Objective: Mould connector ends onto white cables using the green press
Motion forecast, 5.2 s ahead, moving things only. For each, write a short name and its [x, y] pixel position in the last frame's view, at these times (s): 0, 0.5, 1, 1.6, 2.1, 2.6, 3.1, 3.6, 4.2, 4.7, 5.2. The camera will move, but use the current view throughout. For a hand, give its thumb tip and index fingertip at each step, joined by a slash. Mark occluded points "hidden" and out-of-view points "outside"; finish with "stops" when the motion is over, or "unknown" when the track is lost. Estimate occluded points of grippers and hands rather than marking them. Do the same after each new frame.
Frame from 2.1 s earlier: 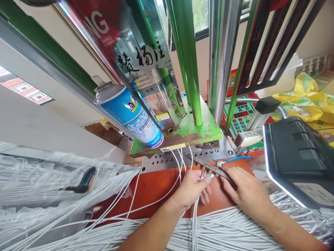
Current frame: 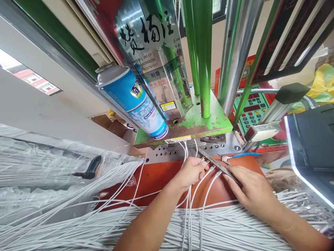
metal connector jig bar: [219, 165] [218, 168] [216, 164] [215, 169] [216, 170] [215, 172] [214, 171] [208, 172] [207, 172] [209, 175] [209, 175]
bunch of white cables: [187, 149] [187, 149] [187, 149] [187, 149] [187, 149] [187, 149] [187, 149] [184, 149] [186, 149] [185, 139] [180, 138]
bunch of white cables: [202, 178] [202, 181] [205, 178] [202, 183] [203, 183] [205, 185] [204, 183] [202, 186] stops
left hand: [207, 162]/[208, 169] [209, 160]/[208, 170] [200, 159]/[200, 165] [201, 158]/[201, 168] [200, 164]/[199, 169] [204, 170]/[202, 173] [212, 183]/[211, 187] [185, 144]/[181, 143] [192, 137]/[193, 142] [190, 138]/[193, 142] [179, 134]/[186, 137]
right hand: [227, 176]/[219, 166] [225, 182]/[221, 176] [227, 176]/[224, 170] [225, 183]/[221, 180] [224, 180]/[217, 170] [222, 182]/[218, 178] [222, 181]/[220, 179] [220, 180]/[217, 178] [221, 175]/[215, 168] [191, 118]/[193, 120] unknown

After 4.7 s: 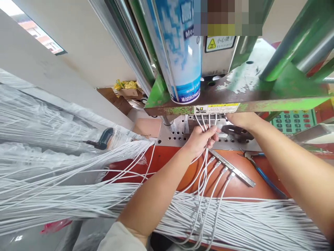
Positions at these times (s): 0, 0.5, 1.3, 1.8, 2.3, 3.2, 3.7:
bunch of white cables: [207, 127] [206, 124] [236, 185] [134, 175] hidden hidden hidden
bunch of white cables: [218, 178] [218, 178] [218, 178] [218, 178] [219, 178] [210, 131] [210, 153]
left hand: [219, 125]/[219, 131] [218, 118]/[217, 124] outside/[243, 245] [88, 169]/[128, 158] [236, 239]/[232, 199] [217, 140]/[215, 143] [204, 131]/[209, 118]

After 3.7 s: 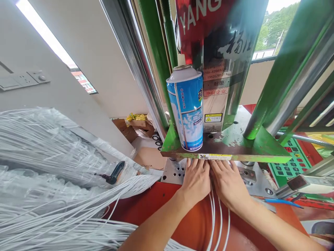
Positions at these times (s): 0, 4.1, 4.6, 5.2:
metal connector jig bar: [264, 204] hidden hidden [239, 196]
bunch of white cables: [215, 195] hidden hidden [196, 174]

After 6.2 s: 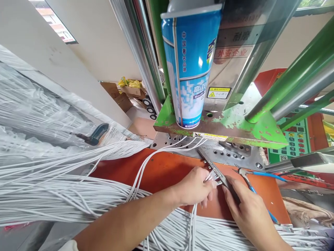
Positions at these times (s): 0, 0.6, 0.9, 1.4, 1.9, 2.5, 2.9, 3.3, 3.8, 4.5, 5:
metal connector jig bar: [219, 175] [221, 175] [219, 174] [220, 174] [221, 171] [217, 174] [214, 171] [214, 172] [212, 175] stops
bunch of white cables: [188, 144] [188, 144] [188, 144] [188, 144] [188, 144] [188, 144] [188, 144] [188, 144] [188, 144] [194, 143] [203, 140]
bunch of white cables: [209, 182] [209, 183] [209, 184] [207, 182] [207, 180] [204, 183] [206, 183] [206, 183] [204, 188] stops
left hand: [216, 185]/[212, 193] [214, 181]/[212, 191] [219, 181]/[214, 191] [206, 171]/[207, 177] [202, 164]/[199, 173] [202, 166]/[198, 175] [214, 182]/[209, 187] [215, 188]/[210, 188] [200, 156]/[196, 164] [190, 152]/[188, 140] [215, 141]/[208, 146]
right hand: [225, 189]/[222, 183] [228, 189]/[225, 182] [227, 190]/[222, 181] [228, 189]/[224, 182] [231, 187]/[228, 176] [227, 194]/[222, 185] [227, 188]/[221, 179] [226, 188]/[220, 179] [222, 187]/[217, 179] [226, 187]/[219, 182] unknown

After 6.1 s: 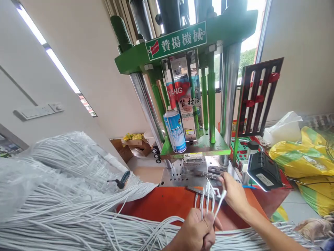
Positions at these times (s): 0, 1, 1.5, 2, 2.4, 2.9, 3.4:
metal connector jig bar: [219, 178] [216, 187] stops
bunch of white cables: [210, 204] [198, 212] [199, 211] [146, 162] hidden hidden hidden
bunch of white cables: [201, 202] [201, 202] [201, 202] [201, 202] [207, 210] [196, 168] [200, 184]
left hand: [212, 207]/[217, 225] [182, 202]/[192, 197] [181, 198]/[193, 192] [158, 174]/[145, 164] outside/[215, 228] [200, 173]/[198, 178] [193, 169]/[196, 161]

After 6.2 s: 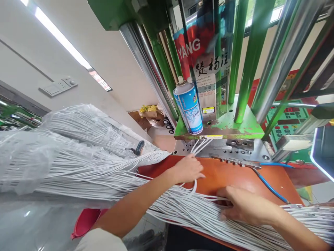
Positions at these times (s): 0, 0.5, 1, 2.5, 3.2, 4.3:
metal connector jig bar: [236, 162] [236, 162] [236, 162] [226, 169] [228, 168] [230, 166]
bunch of white cables: hidden [222, 220] [235, 218] [223, 175] [221, 175] hidden
left hand: [204, 176]/[197, 172] [221, 224]/[224, 197] [243, 234]/[242, 246] [233, 173]/[231, 182] [227, 170]/[224, 177] unknown

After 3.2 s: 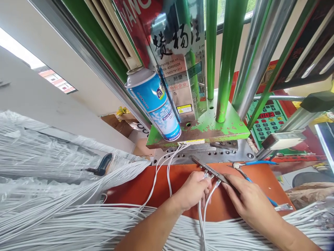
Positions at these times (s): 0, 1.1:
right hand: [224, 185]/[220, 182] [226, 183]/[220, 175]

